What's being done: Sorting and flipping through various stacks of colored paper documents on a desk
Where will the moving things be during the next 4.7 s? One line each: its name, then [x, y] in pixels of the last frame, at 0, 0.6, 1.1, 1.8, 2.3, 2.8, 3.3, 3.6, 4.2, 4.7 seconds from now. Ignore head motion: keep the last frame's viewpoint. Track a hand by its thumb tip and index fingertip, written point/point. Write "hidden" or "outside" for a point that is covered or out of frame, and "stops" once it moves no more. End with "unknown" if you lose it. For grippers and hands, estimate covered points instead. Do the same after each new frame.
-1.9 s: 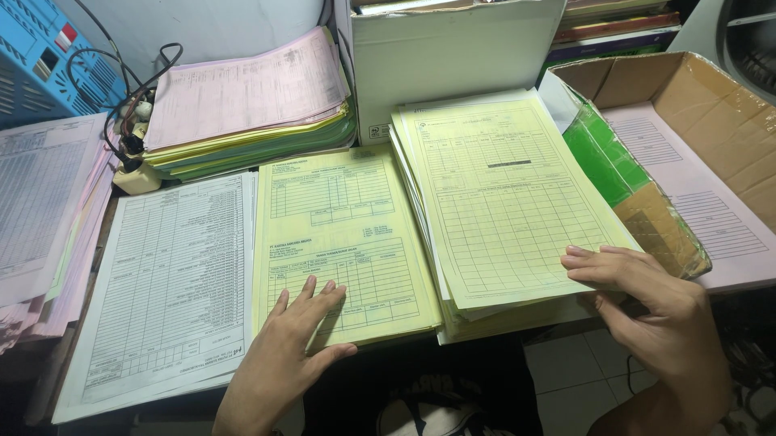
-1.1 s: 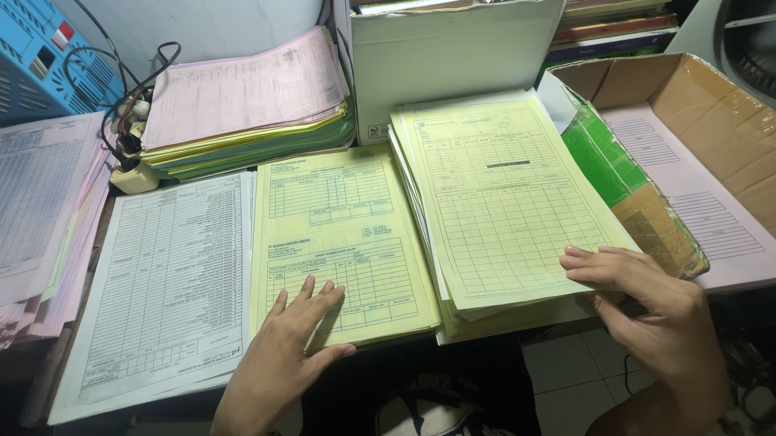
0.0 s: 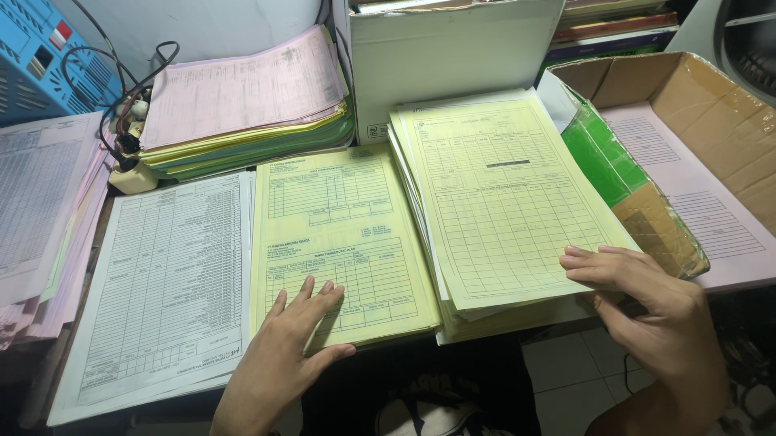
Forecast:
yellow table form with dark bar: [513, 195] [513, 195] [513, 197] [514, 196] [513, 196] [513, 197] [514, 197] [515, 196] [457, 225] [292, 189]
left hand: [356, 351]/[343, 284] [356, 351]/[343, 285] [356, 351]/[343, 285] [356, 352]/[342, 284] [356, 352]/[342, 285] [356, 353]/[342, 285] [356, 352]/[342, 285] [356, 352]/[343, 285] [430, 349]/[460, 321] [283, 306]/[277, 293]
right hand: [591, 287]/[570, 279] [591, 287]/[569, 279] [593, 287]/[569, 280] [591, 288]/[570, 280] [590, 288]/[569, 280] [592, 289]/[570, 280] [593, 287]/[570, 280] [583, 283]/[567, 270] [495, 347]/[470, 328] [547, 296]/[547, 263]

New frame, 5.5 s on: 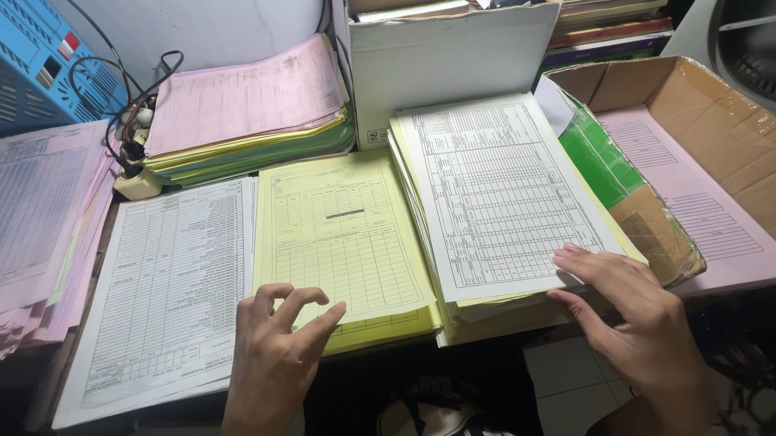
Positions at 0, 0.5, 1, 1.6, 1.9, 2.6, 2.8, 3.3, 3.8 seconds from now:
white form with dense table: [497, 196] [501, 193] [511, 207] [399, 237] [234, 237] [152, 282] [151, 283] [157, 277] [170, 293]
left hand: [331, 320]/[342, 306] [363, 357]/[355, 315] [383, 338]/[380, 303] [376, 339]/[391, 310] [251, 322]/[241, 303] [128, 360]/[130, 344] [126, 362]/[127, 346] [155, 379]/[164, 355] [210, 399]/[174, 348]
right hand: [554, 296]/[556, 263] [589, 267]/[576, 270] [598, 284]/[570, 282] [479, 345]/[479, 325] [559, 283]/[562, 259] [558, 272]/[558, 253] stops

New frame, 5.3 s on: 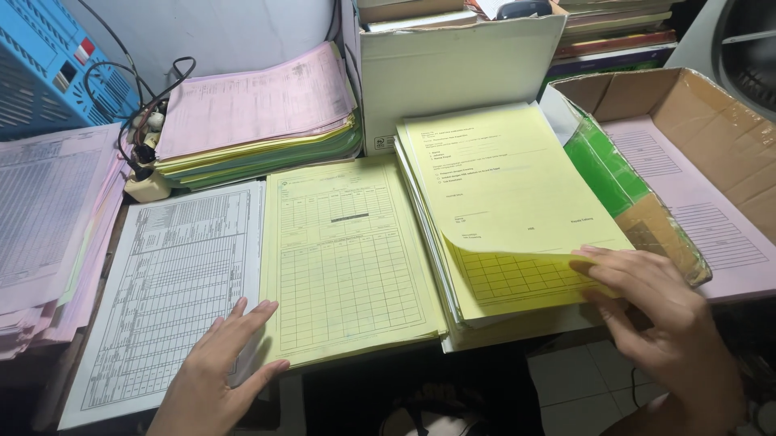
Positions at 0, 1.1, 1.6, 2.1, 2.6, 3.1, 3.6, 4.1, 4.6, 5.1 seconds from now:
yellow sheets with signature form on top: [512, 194] [521, 190] [376, 242] [329, 263] [343, 256] stops
white four-panel form: hidden [515, 198] [515, 198] [515, 198] [507, 197] [511, 199] [514, 204] [439, 238] [254, 244] [200, 287]
left hand: [283, 369]/[271, 305] [293, 360]/[284, 302] [389, 355]/[404, 325] [315, 331]/[325, 334] [352, 370]/[339, 309] [349, 359]/[347, 305] [362, 345]/[363, 305] [424, 346]/[431, 333] [210, 331]/[229, 312] [151, 383]/[174, 360]
right hand: [588, 293]/[580, 268] [633, 263]/[651, 242] [446, 348]/[421, 327] [531, 291]/[524, 282] [540, 286]/[535, 273] [569, 309]/[561, 260] [612, 283]/[581, 275] [460, 377]/[442, 358] [564, 277]/[562, 260] [560, 268]/[559, 251]

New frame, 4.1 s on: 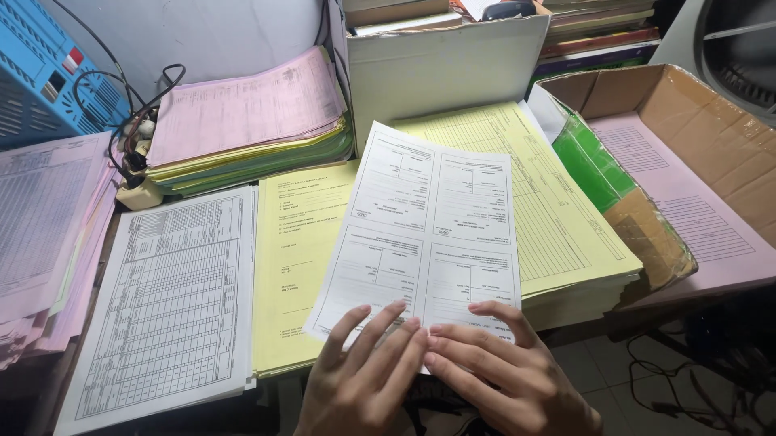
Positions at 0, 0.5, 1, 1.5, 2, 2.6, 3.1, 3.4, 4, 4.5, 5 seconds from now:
white four-panel form: [427, 240] [244, 249] [192, 293] [174, 292] [173, 296] stops
yellow ruled form: [548, 200] [548, 200] [548, 200] [548, 200] [548, 200] [502, 202] [501, 203] [447, 229] [297, 234] [338, 254] [340, 254]
left hand: [414, 349]/[422, 335] [202, 337]/[220, 318] [145, 389]/[168, 367] [111, 387]/[137, 362] [182, 408]/[149, 363] [184, 429]/[164, 356] [283, 350]/[276, 320] [411, 377]/[429, 354] [299, 313]/[311, 312] [325, 336]/[328, 339] [319, 328]/[318, 337]
right hand: [452, 380]/[433, 361] [556, 276]/[554, 259] [554, 266]/[552, 249] [554, 266]/[552, 246] [556, 274]/[554, 247] [598, 277]/[576, 267] [596, 273]/[572, 278] [500, 336]/[470, 326] [540, 286]/[540, 260] [560, 277]/[559, 256] [552, 302]/[553, 265]

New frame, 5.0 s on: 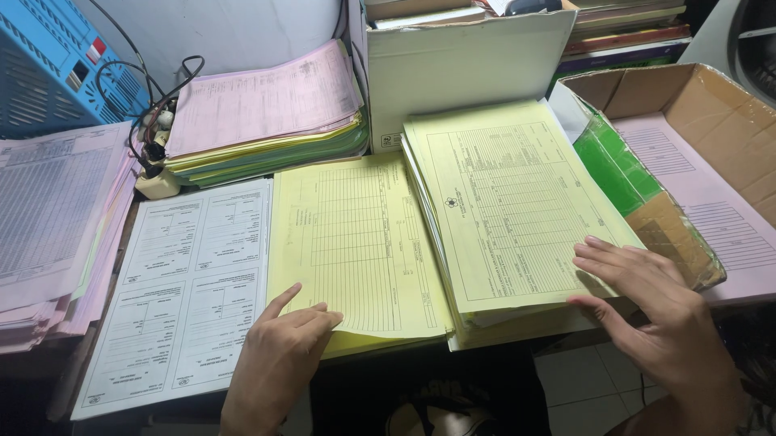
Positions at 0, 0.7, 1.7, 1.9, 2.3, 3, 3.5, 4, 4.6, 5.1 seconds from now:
yellow sheets with emblem form on top: [518, 201] [519, 198] [520, 194] [521, 203] [519, 201] [527, 195] [527, 197] [459, 233] [341, 269] [350, 250]
left hand: [333, 321]/[332, 330] [362, 365]/[356, 312] [348, 360]/[349, 310] [348, 359]/[349, 309] [348, 360]/[348, 308] [348, 359]/[348, 306] [347, 359]/[348, 308] [384, 353]/[376, 304] [294, 344]/[307, 344] [309, 321]/[316, 316]
right hand: [570, 304]/[573, 267] [607, 290]/[573, 268] [591, 307]/[579, 269] [618, 295]/[589, 282] [619, 296]/[586, 290] [640, 269]/[639, 271] [630, 277]/[653, 247] [532, 309]/[500, 304] [421, 327]/[401, 326] [433, 307]/[409, 312]

